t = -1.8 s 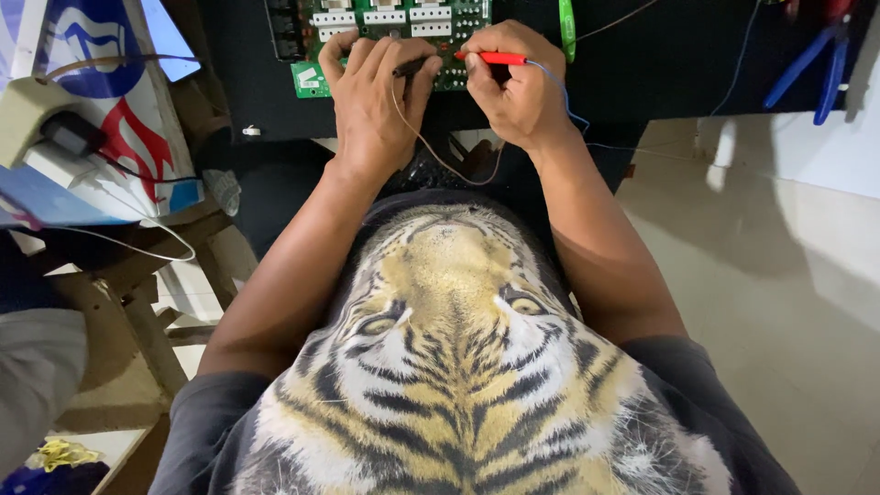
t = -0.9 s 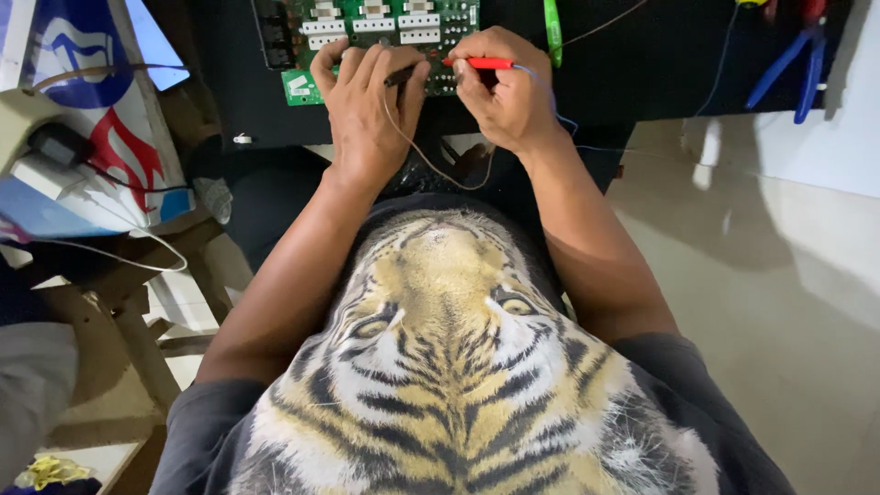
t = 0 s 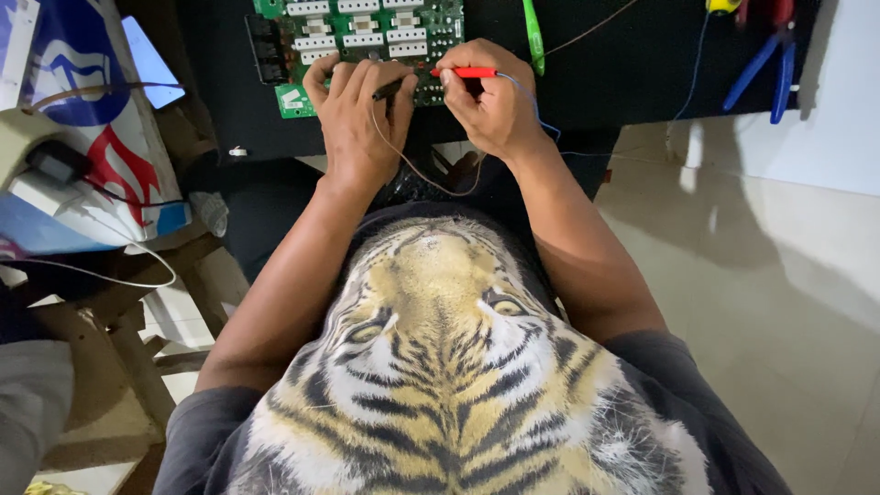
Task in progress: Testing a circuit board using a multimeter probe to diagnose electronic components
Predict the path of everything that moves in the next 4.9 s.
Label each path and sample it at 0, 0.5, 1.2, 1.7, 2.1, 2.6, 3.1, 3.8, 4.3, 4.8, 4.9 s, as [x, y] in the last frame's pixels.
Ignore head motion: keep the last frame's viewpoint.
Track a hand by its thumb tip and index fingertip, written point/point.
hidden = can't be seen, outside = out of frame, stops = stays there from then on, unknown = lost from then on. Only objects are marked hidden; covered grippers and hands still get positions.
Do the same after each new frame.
black multimeter probe: [390, 87] [389, 92] [374, 100] stops
left hand: [408, 74]/[406, 77] [411, 80]/[407, 81] [397, 89]/[398, 85] [389, 93]/[398, 90] [389, 91]/[398, 93] [395, 94]/[401, 92] [391, 89]/[398, 96] [393, 89]/[399, 91] stops

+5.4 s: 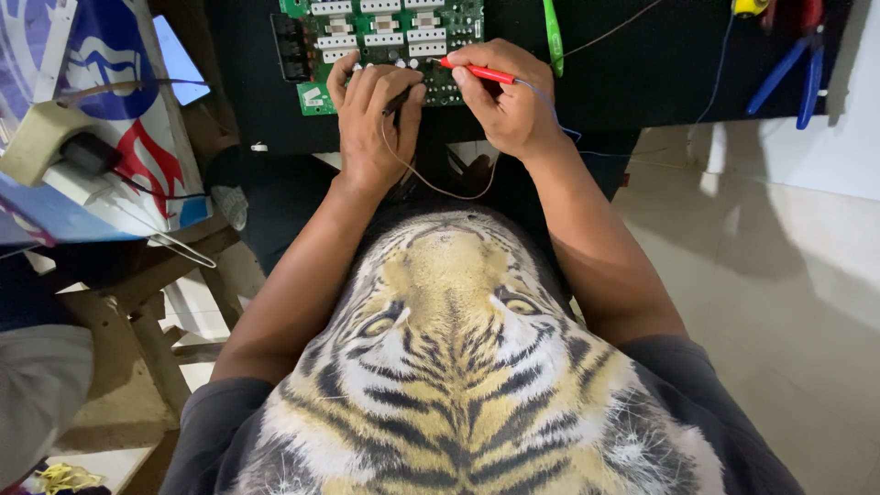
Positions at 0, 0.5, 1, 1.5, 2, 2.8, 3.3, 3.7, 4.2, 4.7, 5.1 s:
red multimeter probe: [480, 71] [473, 86] [472, 90] [473, 89] [486, 71] [483, 74] [512, 63] [511, 73] [507, 84] [531, 66] [501, 80]
black multimeter probe: [397, 100] [401, 102] [403, 105] [403, 105] [398, 104] [391, 104] [391, 109] [390, 116] [398, 116] stops
left hand: [418, 85]/[419, 79] [419, 85]/[421, 80] [421, 88]/[422, 80] [422, 88]/[422, 79] [418, 88]/[421, 82] [411, 89]/[417, 83] [414, 100]/[422, 82] [412, 108]/[424, 95] [421, 106]/[428, 98] [420, 105]/[429, 97] [426, 100]/[429, 89]
right hand: [460, 68]/[451, 61] [454, 78]/[450, 77] [452, 83]/[447, 77] [451, 82]/[446, 75] [466, 67]/[461, 61] [463, 71]/[458, 71] [492, 59]/[483, 57] [490, 71]/[481, 73] [482, 82]/[476, 90] [515, 56]/[504, 56] [483, 74]/[476, 78]

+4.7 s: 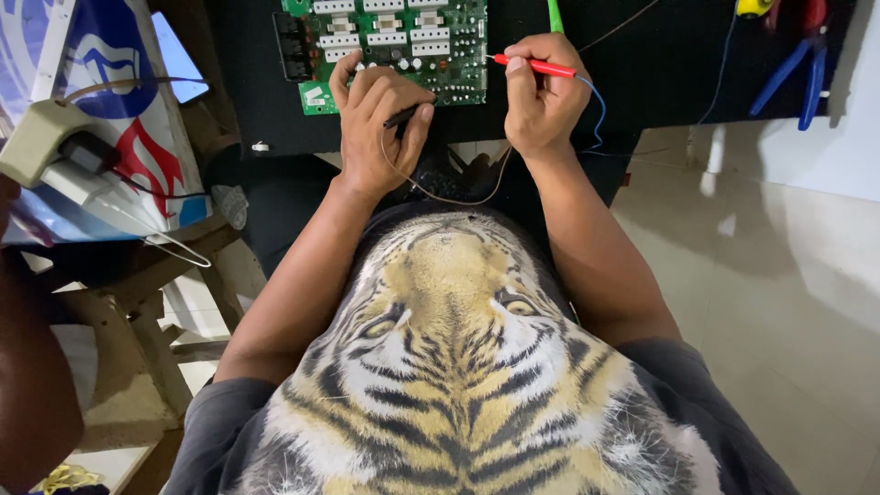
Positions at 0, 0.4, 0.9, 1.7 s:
red multimeter probe: [536, 66] [506, 80] [494, 93] [527, 66]
right hand: [521, 57]/[509, 56] [489, 74]/[481, 78] [477, 84]/[471, 77] [507, 54]/[497, 42]

